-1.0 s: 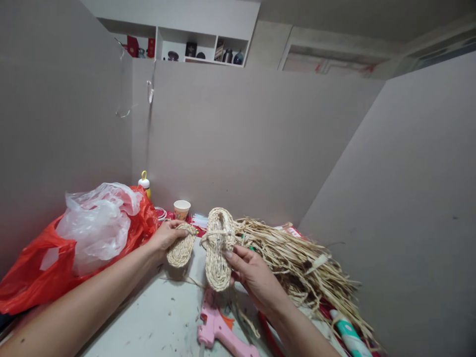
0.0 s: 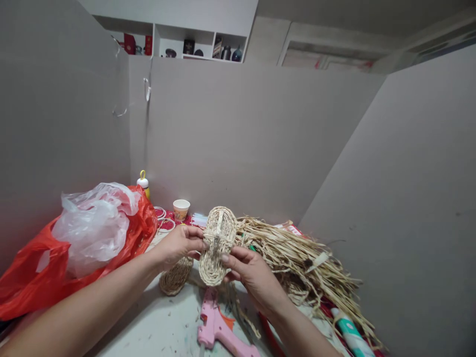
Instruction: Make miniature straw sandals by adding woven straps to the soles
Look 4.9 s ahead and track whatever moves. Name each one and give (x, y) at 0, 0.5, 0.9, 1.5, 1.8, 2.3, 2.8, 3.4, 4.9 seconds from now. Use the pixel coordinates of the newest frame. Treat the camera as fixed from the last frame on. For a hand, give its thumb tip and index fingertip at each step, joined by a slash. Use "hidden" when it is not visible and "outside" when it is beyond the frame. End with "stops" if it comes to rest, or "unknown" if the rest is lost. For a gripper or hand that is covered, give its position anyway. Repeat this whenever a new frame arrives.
woven straw sandal with thong strap: (218, 245) (219, 243) (230, 252) (219, 235) (221, 237) (215, 233) (224, 243) (223, 243) (223, 230)
left hand: (210, 248)/(209, 245) (212, 248)/(211, 242) (219, 257)/(214, 259) (213, 243)/(206, 243) (214, 246)/(210, 244) (209, 242)/(204, 240) (214, 251)/(211, 248) (213, 251)/(208, 248) (202, 242)/(197, 247)
right hand: (222, 255)/(214, 252) (240, 238)/(232, 233) (238, 240)/(234, 244) (229, 246)/(224, 245) (227, 248)/(225, 250) (267, 230)/(268, 215) (247, 241)/(242, 220) (254, 242)/(256, 221) (226, 251)/(231, 261)

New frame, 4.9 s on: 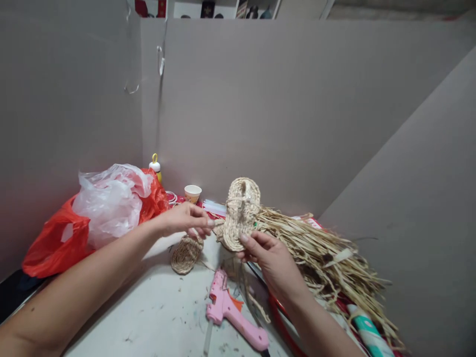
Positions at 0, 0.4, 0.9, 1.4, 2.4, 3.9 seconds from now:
woven straw sandal with thong strap: (241, 213) (241, 214) (228, 233) (233, 241) (241, 249) (241, 249)
woven straw sandal with single cross strap: (186, 255) (186, 255) (195, 254) (205, 224) (241, 213) (268, 196)
left hand: (214, 225)/(209, 230) (187, 251)/(174, 242) (184, 252)/(187, 245) (196, 221)/(195, 210) (232, 231)/(225, 236) (225, 212)/(225, 219)
right hand: (240, 236)/(244, 245) (238, 235)/(244, 246) (232, 243)/(237, 244) (238, 237)/(237, 244) (235, 240)/(232, 247) (257, 226)/(250, 237)

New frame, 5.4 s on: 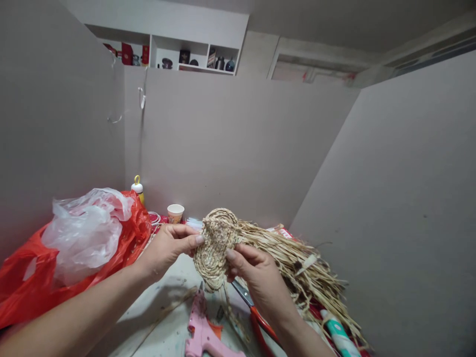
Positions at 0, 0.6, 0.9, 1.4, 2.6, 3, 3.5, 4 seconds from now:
woven straw sandal with single cross strap: (216, 248) (221, 252) (224, 257) (225, 265) (224, 261) (218, 250) (218, 252) (224, 256)
left hand: (206, 240)/(203, 244) (205, 244)/(205, 250) (205, 243)/(204, 250) (207, 253)/(203, 256) (208, 249)/(213, 254) (209, 244)/(205, 248) (210, 246)/(207, 252) (211, 246)/(209, 238)
right hand: (225, 251)/(231, 270) (234, 259)/(242, 283) (250, 266)/(240, 276) (250, 267)/(248, 278) (247, 260)/(249, 268) (236, 251)/(236, 265) (227, 256)/(232, 274) (220, 261)/(218, 259)

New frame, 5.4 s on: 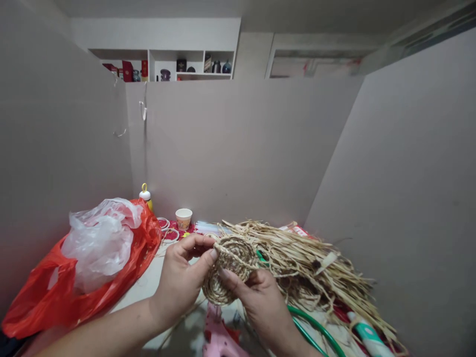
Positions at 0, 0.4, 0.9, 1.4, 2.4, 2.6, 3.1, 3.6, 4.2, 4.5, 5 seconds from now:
woven straw sandal with thong strap: hidden hidden hidden (222, 262) (236, 234) (236, 236) (240, 237) (237, 244) (229, 243) (227, 245) (223, 253)
woven straw sandal with single cross strap: (229, 269) (230, 268) (231, 261) (191, 233) (186, 239) (188, 241) (191, 244) (194, 255) (197, 230) (199, 248) (197, 274)
left hand: (218, 251)/(217, 248) (225, 254)/(224, 261) (226, 258)/(228, 256) (193, 240)/(192, 234) (191, 247)/(187, 239) (192, 249)/(189, 240) (195, 250)/(194, 244) (198, 259)/(196, 261) (198, 239)/(197, 233) (203, 254)/(200, 253) (189, 257)/(182, 259)
right hand: (220, 271)/(212, 265) (222, 267)/(213, 256) (231, 253)/(231, 267) (230, 271)/(232, 247) (231, 256)/(233, 254) (230, 258)/(232, 256) (231, 258)/(234, 255) (234, 267)/(235, 258) (227, 265)/(227, 255) (226, 260)/(229, 256) (225, 267)/(230, 267)

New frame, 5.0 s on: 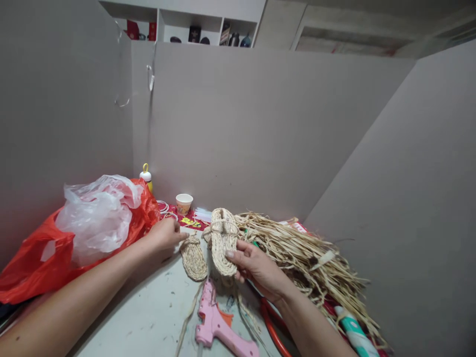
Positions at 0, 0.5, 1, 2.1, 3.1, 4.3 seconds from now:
woven straw sandal with single cross strap: (193, 258) (193, 259) (185, 264) (184, 264) (184, 266) (221, 247)
left hand: (187, 241)/(180, 242) (188, 242)/(191, 244) (182, 250)/(188, 248) (178, 251)/(184, 243) (177, 254)/(179, 250) (216, 236)/(216, 224)
right hand: (225, 254)/(229, 254) (223, 256)/(228, 260) (220, 259)/(227, 257) (222, 256)/(219, 248) (221, 255)/(230, 255) (228, 246)/(234, 238)

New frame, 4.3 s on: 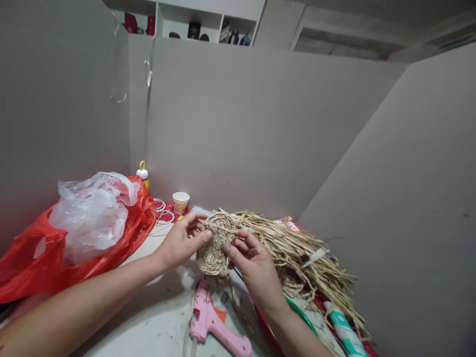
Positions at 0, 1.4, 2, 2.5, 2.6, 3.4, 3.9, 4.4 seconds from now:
woven straw sandal with single cross strap: (216, 244) (216, 248) (213, 251) (212, 250) (213, 250) (218, 256) (219, 252) (202, 222)
left hand: (212, 233)/(212, 222) (210, 233)/(213, 228) (208, 232)/(210, 233) (208, 231)/(208, 230) (209, 232)/(209, 231) (216, 243)/(215, 243) (215, 234)/(216, 229) (206, 221)/(205, 221)
right hand: (224, 243)/(229, 236) (232, 240)/(237, 240) (228, 243)/(231, 243) (224, 244)/(224, 250) (222, 246)/(221, 250) (217, 251)/(213, 251) (220, 246)/(218, 252) (232, 240)/(227, 237)

